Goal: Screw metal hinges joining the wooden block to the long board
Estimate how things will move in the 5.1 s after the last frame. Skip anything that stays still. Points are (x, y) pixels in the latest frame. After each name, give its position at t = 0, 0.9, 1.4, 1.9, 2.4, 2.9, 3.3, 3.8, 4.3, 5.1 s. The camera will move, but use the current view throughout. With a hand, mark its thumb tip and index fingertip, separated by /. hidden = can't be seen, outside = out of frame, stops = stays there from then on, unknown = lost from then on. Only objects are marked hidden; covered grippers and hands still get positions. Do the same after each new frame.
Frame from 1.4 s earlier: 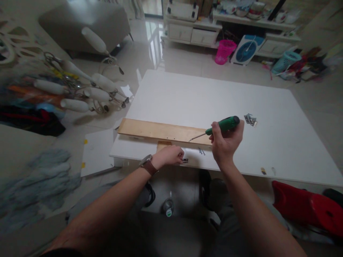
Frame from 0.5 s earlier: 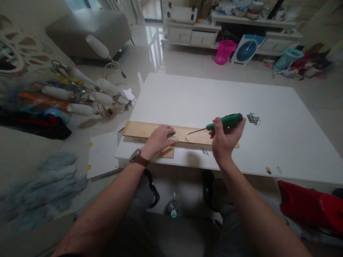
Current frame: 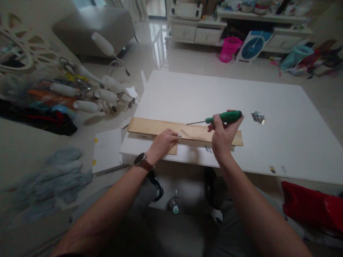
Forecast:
green-handled screwdriver: (221, 119) (211, 119) (205, 121) (198, 120) (196, 118) (196, 117) (193, 118) (190, 116) stops
small metal screw: (184, 125) (182, 134) (181, 135) hidden hidden hidden hidden hidden hidden hidden
right hand: (215, 114)/(228, 114) (203, 118)/(213, 114) (196, 121)/(206, 116) (189, 121)/(199, 116) (189, 124)/(196, 112) (188, 123)/(196, 113) (185, 124)/(193, 114) (186, 125)/(191, 113) (185, 125)/(191, 116) (186, 126)/(189, 115)

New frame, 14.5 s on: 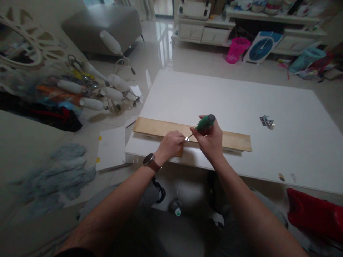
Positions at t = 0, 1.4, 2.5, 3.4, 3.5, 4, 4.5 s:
green-handled screwdriver: (203, 126) (199, 121) (197, 121) (200, 124) (200, 123) (203, 128) (201, 125)

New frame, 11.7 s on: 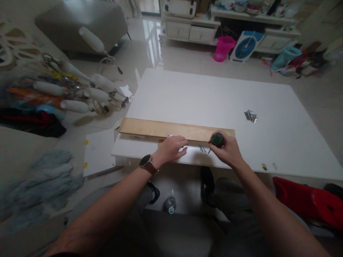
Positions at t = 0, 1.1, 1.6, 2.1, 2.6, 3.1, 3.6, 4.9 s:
green-handled screwdriver: (216, 140) (225, 137) (226, 137) (223, 136) (218, 130) (217, 123) (194, 118) (180, 118)
small metal screw: (208, 152) (211, 151) (212, 153) (204, 153) (201, 151) (198, 144) (165, 134) (165, 138)
left hand: (185, 147)/(185, 148) (197, 156)/(197, 156) (202, 156)/(203, 153) (203, 154)/(201, 156) (201, 151)/(199, 155) (190, 150)/(189, 148) (173, 136)/(169, 139) (173, 138)/(169, 140)
right hand: (211, 144)/(211, 143) (218, 139)/(222, 139) (220, 139)/(224, 139) (215, 138)/(221, 138) (210, 133)/(215, 131) (208, 122)/(214, 119) (186, 116)/(194, 110) (170, 122)/(178, 114)

